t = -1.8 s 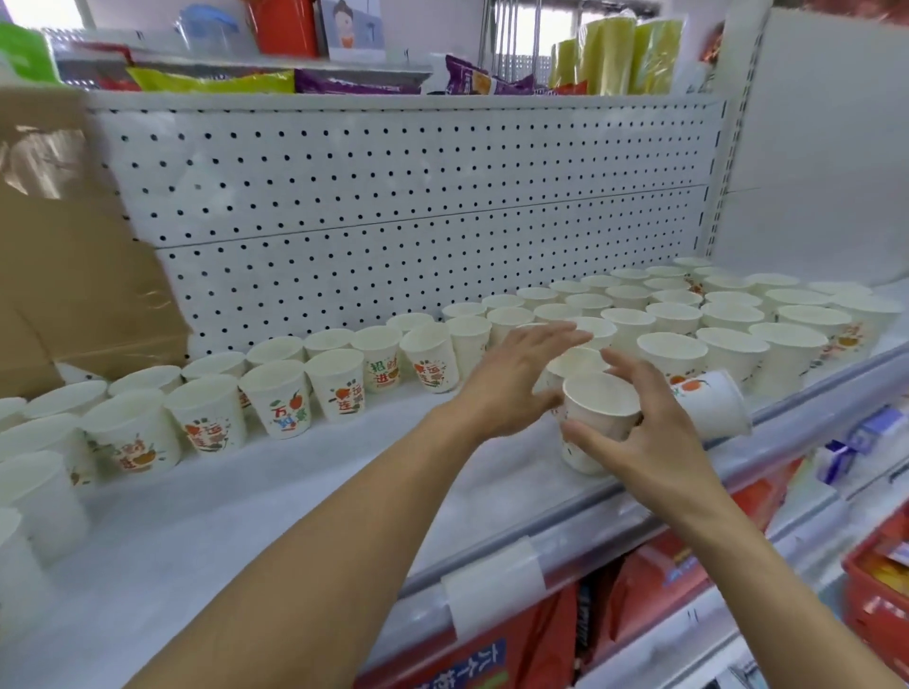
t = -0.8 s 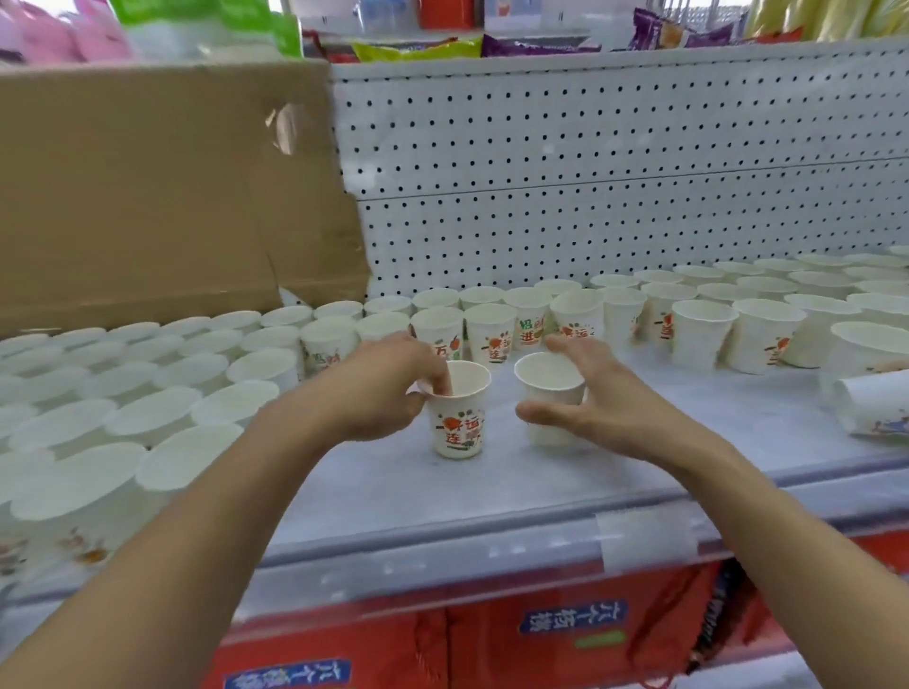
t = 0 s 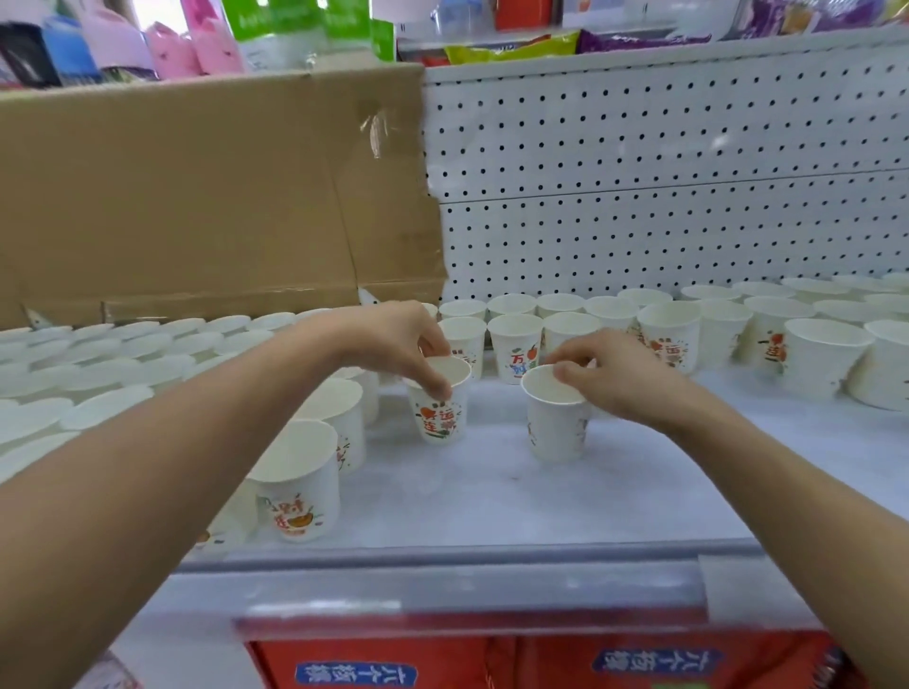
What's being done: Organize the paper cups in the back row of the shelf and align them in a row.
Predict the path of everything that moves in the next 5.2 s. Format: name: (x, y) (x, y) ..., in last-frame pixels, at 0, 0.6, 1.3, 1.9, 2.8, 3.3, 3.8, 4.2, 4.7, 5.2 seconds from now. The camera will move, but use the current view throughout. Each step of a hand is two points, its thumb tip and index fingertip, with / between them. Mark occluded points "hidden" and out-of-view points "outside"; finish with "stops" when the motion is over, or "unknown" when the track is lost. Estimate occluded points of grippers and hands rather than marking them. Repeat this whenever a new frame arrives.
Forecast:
white paper cup with red lettering: (440, 399) (426, 395) (416, 389) (409, 376) stops
white paper cup with green and orange lettering: (557, 411) (501, 403) (477, 379) stops
white paper cup with orange fruit print: hidden hidden hidden hidden outside outside (810, 426) (628, 404) (571, 397) (543, 381)
white paper cup with red lettering: hidden hidden hidden hidden hidden outside outside (761, 390) (636, 386) (606, 375)
left hand: (452, 396)/(450, 375) (445, 388)/(439, 354) (424, 379)/(420, 339) (477, 347)/(466, 305) outside outside (875, 442)/(811, 374) (668, 427)/(630, 342) (615, 380)/(574, 338) (575, 370)/(561, 333)
right hand: (557, 361)/(540, 363) (494, 394)/(486, 339) (464, 370)/(471, 319) (512, 368)/(512, 332) outside outside outside (783, 388)/(770, 388) (654, 375)/(644, 376) (627, 364)/(604, 352)

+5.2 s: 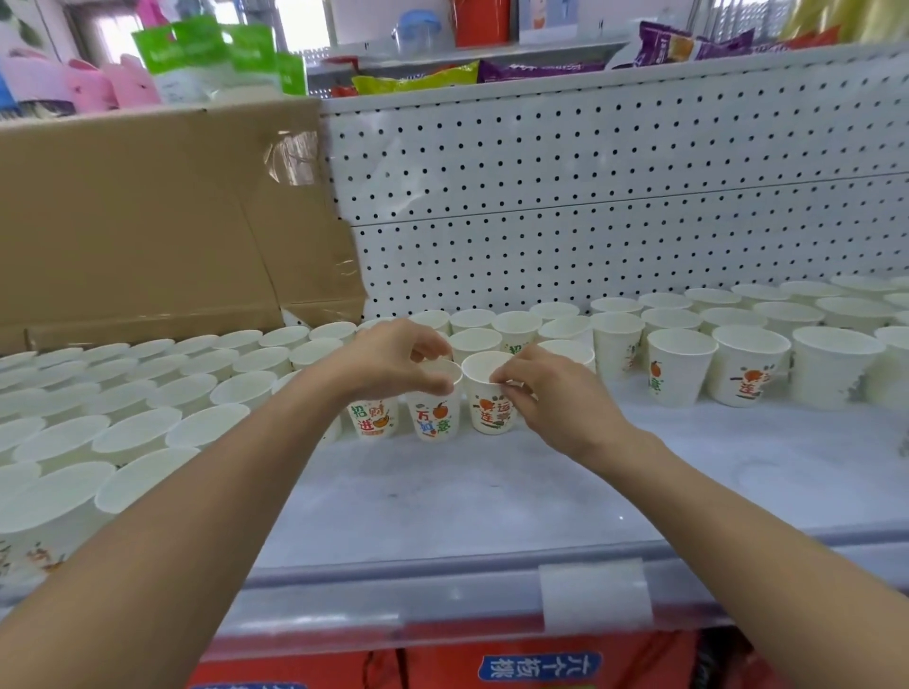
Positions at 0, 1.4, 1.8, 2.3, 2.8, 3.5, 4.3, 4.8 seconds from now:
white paper cup with orange fruit print: hidden (581, 453) (577, 467) (407, 460) (310, 466) (292, 451) (289, 443) (289, 443)
white paper cup with red lettering: hidden (650, 433) (647, 453) (514, 462) (401, 460) (380, 440) (356, 435) (356, 435)
left hand: (455, 389)/(451, 352) (596, 445)/(590, 400) (622, 484)/(582, 384) (450, 454)/(403, 387) (323, 424)/(312, 378) (302, 449)/(307, 431) (318, 441)/(329, 373) (828, 436)/(775, 352)
right hand: (507, 381)/(490, 370) (649, 445)/(646, 380) (633, 479)/(629, 367) (502, 487)/(502, 400) (376, 474)/(403, 375) (364, 461)/(382, 380) (366, 456)/(394, 372) outside

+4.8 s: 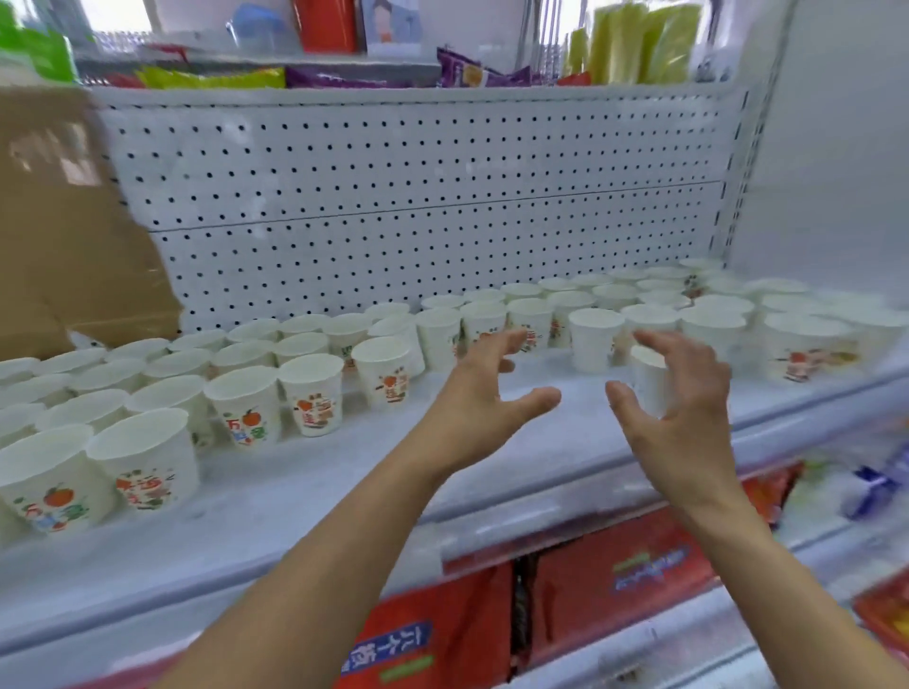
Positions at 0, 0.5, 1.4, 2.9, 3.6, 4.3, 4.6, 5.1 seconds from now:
white paper cup with orange fruit print: (595, 338) (610, 330) (300, 441) (154, 469) outside stops
white paper cup with red lettering: (652, 378) (663, 373) (414, 421) (329, 426) stops
white paper cup with green and orange lettering: hidden hidden hidden hidden hidden (661, 323) (655, 336) (578, 383)
white paper cup with red lettering: hidden hidden hidden hidden hidden (720, 327) (714, 336) (656, 375)
left hand: (560, 390)/(531, 329) (639, 334)/(583, 290) (348, 431)/(311, 370) (236, 441)/(248, 423) (290, 416)/(294, 366) (680, 339)/(627, 276) (694, 336)/(633, 297) (616, 363)/(558, 327)
right hand: (614, 385)/(633, 336) (634, 389)/(677, 310) (381, 435)/(411, 356) (337, 425)/(329, 423) (333, 421)/(318, 387) (709, 321)/(742, 278) (686, 328)/(727, 275) (631, 339)/(634, 303)

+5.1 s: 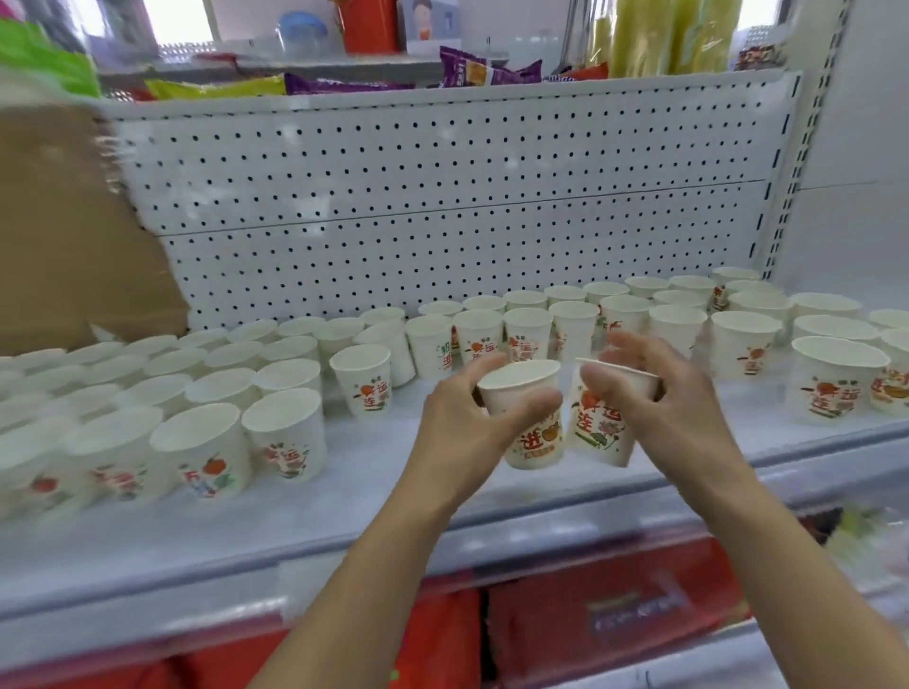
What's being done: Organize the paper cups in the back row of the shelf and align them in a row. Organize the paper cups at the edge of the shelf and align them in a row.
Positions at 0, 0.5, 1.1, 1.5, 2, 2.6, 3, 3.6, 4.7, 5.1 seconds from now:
white paper cup with green and orange lettering: (524, 413) (71, 568) outside outside outside hidden hidden hidden hidden hidden
white paper cup with red lettering: (609, 411) (165, 546) outside outside outside outside stops
white paper cup with red lettering: (834, 378) (834, 378) (834, 378) (834, 378) (834, 378) (834, 378) (834, 378) (830, 375) (357, 481) (193, 500)
white paper cup with green and orange lettering: (892, 368) (892, 368) (892, 368) (892, 368) (892, 368) (892, 368) (892, 368) (908, 370) (445, 445) (296, 468)
left hand: (560, 396)/(515, 349) (95, 553)/(83, 472) outside outside outside outside (562, 460)/(568, 419) (878, 397)/(783, 316) (400, 480)/(335, 402) (222, 497)/(167, 422)
right hand: (585, 368)/(601, 325) (138, 510)/(199, 433) outside/(5, 500) outside (30, 529)/(16, 517) (88, 536)/(85, 494) (645, 451)/(636, 418) (883, 386)/outside (420, 469)/(443, 386) (250, 503)/(290, 400)

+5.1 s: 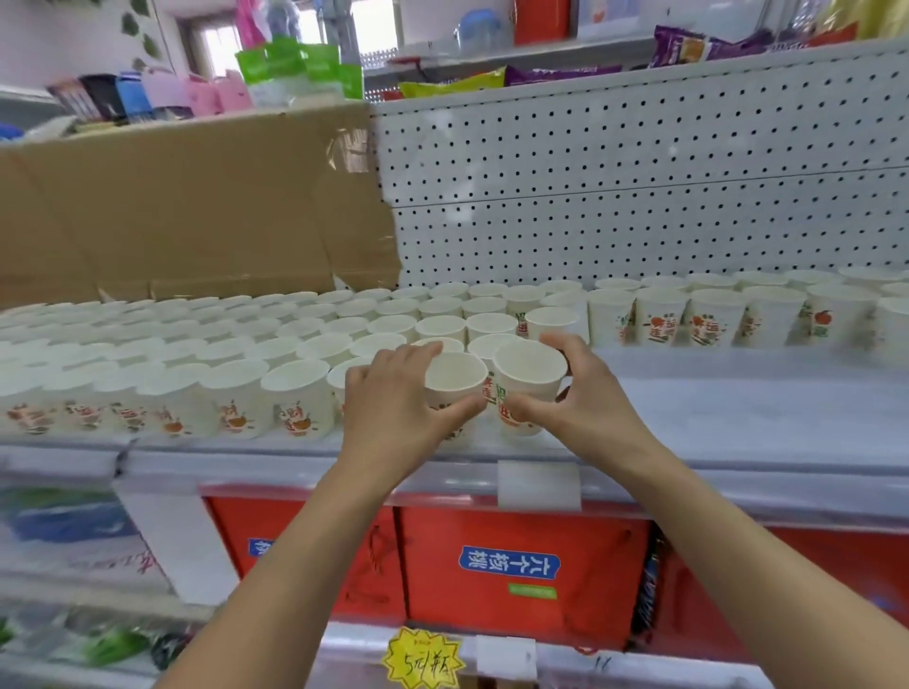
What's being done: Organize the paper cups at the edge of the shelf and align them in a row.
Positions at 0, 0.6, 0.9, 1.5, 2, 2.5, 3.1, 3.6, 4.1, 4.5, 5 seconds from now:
white paper cup with red lettering: (454, 395) (446, 397) (437, 403) (437, 403) (437, 403) (437, 403) hidden hidden hidden hidden hidden
white paper cup with green and orange lettering: (527, 386) (511, 399) (506, 402) (489, 401) stops
white paper cup with red lettering: (552, 324) (552, 324) (552, 324) (552, 324) (552, 324) (552, 340) (542, 343) (542, 343) (542, 343) (536, 316) (540, 313)
white paper cup with red lettering: (569, 316) (569, 316) (569, 316) (569, 316) (569, 316) (569, 316) (648, 331) (648, 331) (648, 331) (594, 315) (585, 312)
white paper cup with green and orange lettering: hidden hidden hidden hidden (530, 294) (530, 294) (529, 297) (534, 296) (548, 268) stops
white paper cup with green and orange lettering: hidden hidden hidden hidden (571, 279) (571, 279) (564, 290) (577, 290) (586, 262) stops
left hand: (487, 392)/(444, 335) (445, 395)/(451, 381) (439, 394)/(447, 394) (500, 360)/(506, 334) (521, 265)/(528, 264) (554, 330)/(558, 326) (522, 301)/(526, 298) (526, 294)/(534, 293) (568, 292)/(558, 297) (532, 313)/(536, 310) (539, 311)/(543, 310)
right hand: (504, 402)/(531, 331) (490, 411)/(512, 335) (491, 412)/(509, 342) (562, 392)/(563, 341) (608, 311)/(595, 295) (576, 305)/(561, 302) (564, 285)/(555, 280) (579, 292)/(582, 297) (619, 293)/(624, 294) (601, 311)/(598, 316) (576, 310)/(575, 306)

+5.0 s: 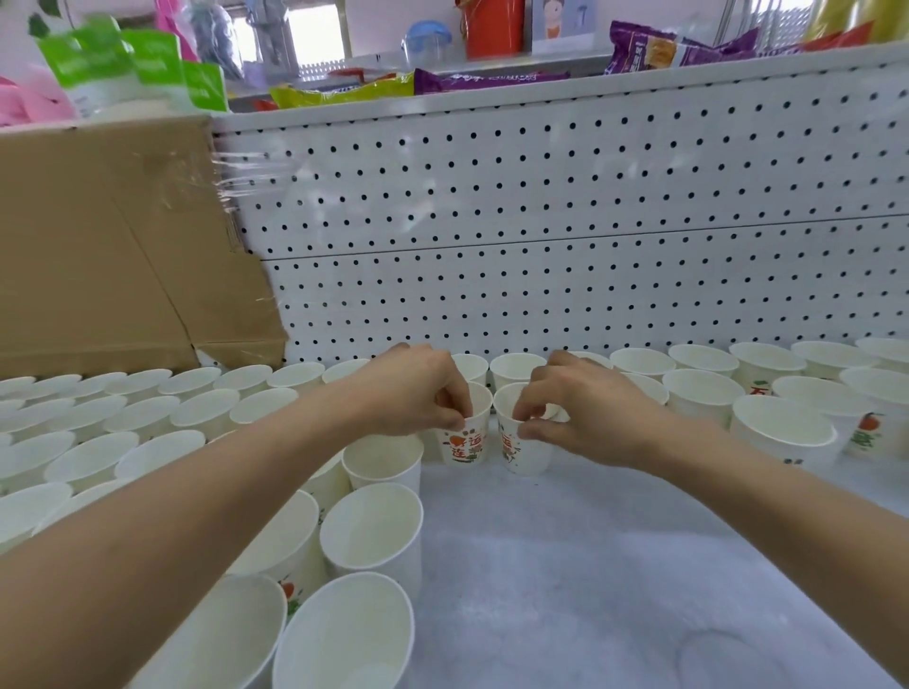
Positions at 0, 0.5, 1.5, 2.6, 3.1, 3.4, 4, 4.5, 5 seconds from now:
white paper cup with red lettering: (463, 423) (459, 423) (483, 453) hidden hidden hidden hidden hidden hidden
white paper cup with red lettering: (525, 428) (520, 421) (540, 455) hidden hidden hidden hidden hidden hidden
white paper cup with green and orange lettering: hidden hidden (597, 458) (470, 479) stops
white paper cup with red lettering: hidden hidden (708, 485) (549, 469) stops
white paper cup with red lettering: hidden hidden hidden hidden (724, 423) (747, 525) (742, 601) (508, 598) (477, 585)
white paper cup with red lettering: hidden hidden hidden hidden (823, 434) (868, 533) (859, 596) (643, 596) (577, 573)
left hand: (461, 421)/(468, 417) (448, 417)/(456, 415) (591, 450)/(606, 445) (615, 443)/(610, 372) (725, 407)/(727, 403) (743, 503)/(753, 489) (836, 608)/(725, 472) (525, 615)/(557, 500) (516, 587)/(488, 502)
right hand: (513, 424)/(513, 413) (545, 411)/(524, 410) (708, 468)/(702, 469) (662, 413)/(655, 358) (836, 422)/(820, 419) (851, 523)/(869, 527) (843, 611)/(806, 470) (628, 601)/(613, 477) (568, 577)/(572, 480)

